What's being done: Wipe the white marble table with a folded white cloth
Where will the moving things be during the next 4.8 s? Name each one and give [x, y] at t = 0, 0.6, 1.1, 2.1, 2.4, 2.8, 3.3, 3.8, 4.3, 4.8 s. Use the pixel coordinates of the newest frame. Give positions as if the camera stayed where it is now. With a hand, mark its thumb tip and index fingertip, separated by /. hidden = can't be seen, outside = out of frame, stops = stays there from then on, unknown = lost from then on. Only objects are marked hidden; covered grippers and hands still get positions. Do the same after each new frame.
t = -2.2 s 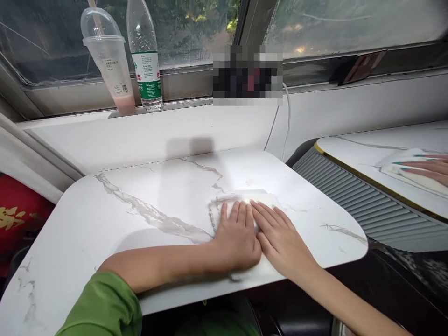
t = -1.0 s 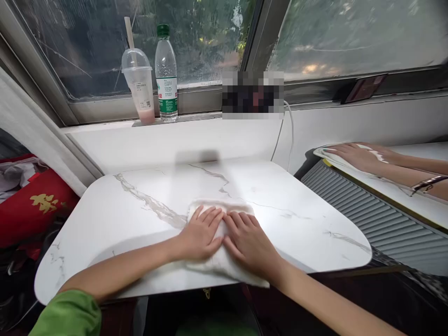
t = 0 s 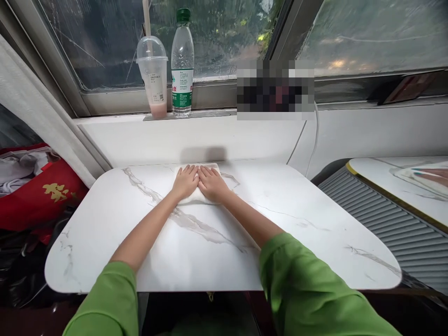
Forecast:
folded white cloth: [198, 182] [175, 251] [161, 176] [83, 247] [113, 195] [130, 180] [146, 219] [170, 212] [174, 177] [214, 238]
left hand: [197, 176]/[198, 168] [174, 243]/[179, 219] [157, 169]/[163, 164] [78, 239]/[88, 217] [111, 189]/[117, 180] [126, 173]/[132, 167] [143, 217]/[147, 198] [169, 211]/[172, 190] [171, 173]/[174, 163] [223, 243]/[220, 213]
right hand: [199, 180]/[198, 170] [176, 249]/[170, 223] [162, 173]/[160, 166] [76, 249]/[83, 222] [111, 193]/[113, 182] [129, 176]/[128, 169] [147, 218]/[138, 204] [174, 208]/[163, 194] [175, 172]/[170, 167] [219, 240]/[207, 216]

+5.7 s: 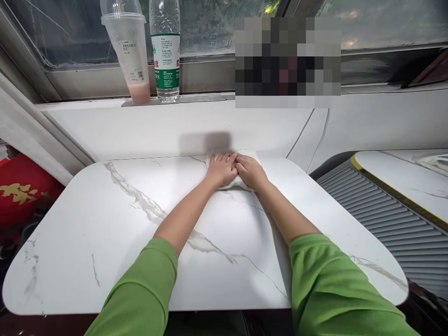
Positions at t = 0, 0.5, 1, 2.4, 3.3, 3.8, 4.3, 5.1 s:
folded white cloth: [232, 170] [276, 230] [303, 221] [264, 257] [221, 177] [208, 270] [193, 188] [191, 227]
left hand: [234, 166]/[235, 154] [295, 236]/[284, 205] [323, 227]/[311, 198] [261, 247]/[261, 219] [220, 171]/[222, 163] [210, 261]/[214, 233] [191, 183]/[194, 172] [186, 222]/[192, 203]
right hand: [237, 163]/[228, 161] [292, 227]/[269, 207] [318, 218]/[294, 197] [267, 253]/[258, 224] [225, 173]/[221, 164] [214, 265]/[206, 232] [197, 184]/[192, 173] [192, 223]/[192, 203]

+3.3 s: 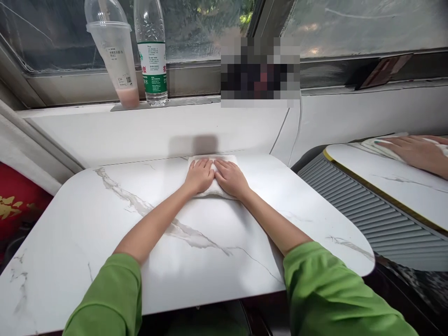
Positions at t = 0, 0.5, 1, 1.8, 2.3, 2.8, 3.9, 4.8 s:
folded white cloth: [212, 175] [206, 265] [186, 188] [187, 225] [158, 237] [151, 177] [67, 243] [130, 209]
left hand: [211, 170]/[212, 162] [208, 256]/[210, 229] [184, 183]/[187, 173] [182, 221]/[187, 202] [155, 232]/[158, 210] [146, 173]/[150, 163] [59, 228]/[70, 218] [126, 203]/[131, 192]
right hand: [216, 172]/[212, 163] [212, 260]/[202, 229] [190, 183]/[185, 174] [188, 222]/[186, 202] [161, 233]/[155, 211] [153, 170]/[149, 164] [59, 242]/[65, 217] [131, 208]/[129, 193]

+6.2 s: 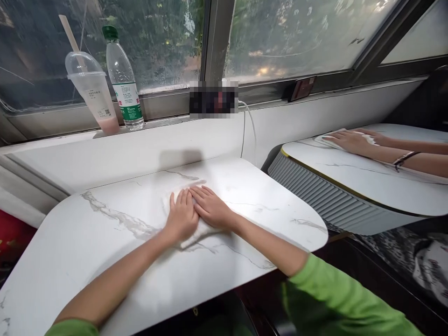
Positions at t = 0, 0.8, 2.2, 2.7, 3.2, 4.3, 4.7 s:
folded white cloth: [193, 212] [258, 193] [230, 261] [194, 196] [185, 186] [154, 212] [150, 192]
left hand: [195, 207]/[192, 192] [260, 191]/[255, 178] [238, 262]/[232, 231] [195, 194]/[194, 182] [184, 183]/[184, 174] [150, 203]/[156, 197] [145, 185]/[150, 181]
right hand: [195, 203]/[188, 191] [263, 189]/[248, 178] [237, 257]/[222, 225] [197, 191]/[190, 182] [186, 180]/[182, 174] [155, 206]/[152, 195] [151, 187]/[147, 181]

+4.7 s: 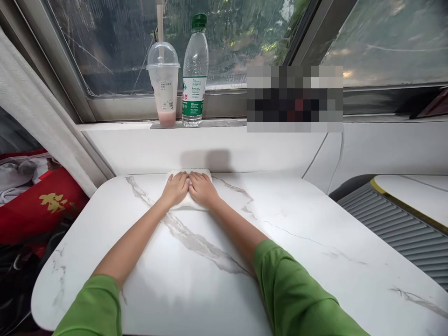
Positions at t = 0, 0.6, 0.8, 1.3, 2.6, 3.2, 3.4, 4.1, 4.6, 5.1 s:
folded white cloth: [189, 189] [165, 281] [153, 269] [149, 188] [182, 196] [194, 204] [216, 237] [222, 202] [228, 203] [296, 271]
left hand: [187, 180]/[190, 177] [166, 277]/[172, 246] [151, 257]/[156, 232] [144, 180]/[150, 177] [180, 192]/[184, 186] [193, 198]/[195, 189] [215, 231]/[213, 214] [221, 198]/[224, 189] [230, 200]/[228, 188] [307, 274]/[295, 244]
right hand: [191, 183]/[187, 176] [167, 278]/[163, 246] [153, 264]/[151, 236] [149, 183]/[150, 178] [186, 193]/[181, 184] [199, 199]/[193, 188] [220, 232]/[212, 213] [226, 198]/[219, 186] [235, 200]/[226, 188] [305, 266]/[285, 236]

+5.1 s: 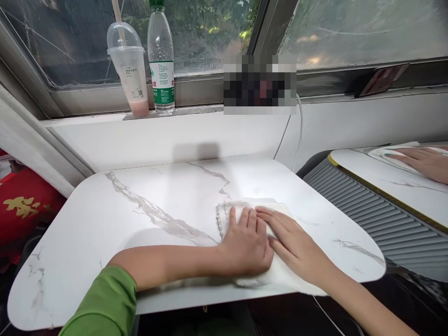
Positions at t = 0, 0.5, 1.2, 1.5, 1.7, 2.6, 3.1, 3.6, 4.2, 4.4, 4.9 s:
folded white cloth: [261, 241] [233, 181] [228, 186] [228, 221] [222, 242] [200, 176] [194, 230] [184, 192] [179, 176] [179, 178] [177, 214]
left hand: [269, 242]/[261, 218] [238, 178]/[236, 169] [233, 184]/[229, 174] [236, 221]/[234, 203] [230, 241]/[228, 218] [198, 170]/[202, 164] [195, 228]/[196, 208] [183, 190]/[187, 180] [177, 170]/[182, 165] [176, 172]/[181, 165] [173, 212]/[179, 197]
right hand: [268, 235]/[251, 212] [240, 176]/[232, 168] [234, 183]/[227, 173] [238, 218]/[230, 200] [231, 234]/[222, 214] [201, 169]/[198, 164] [198, 222]/[189, 205] [187, 188]/[181, 180] [181, 170]/[177, 166] [181, 170]/[177, 166] [180, 207]/[175, 195]

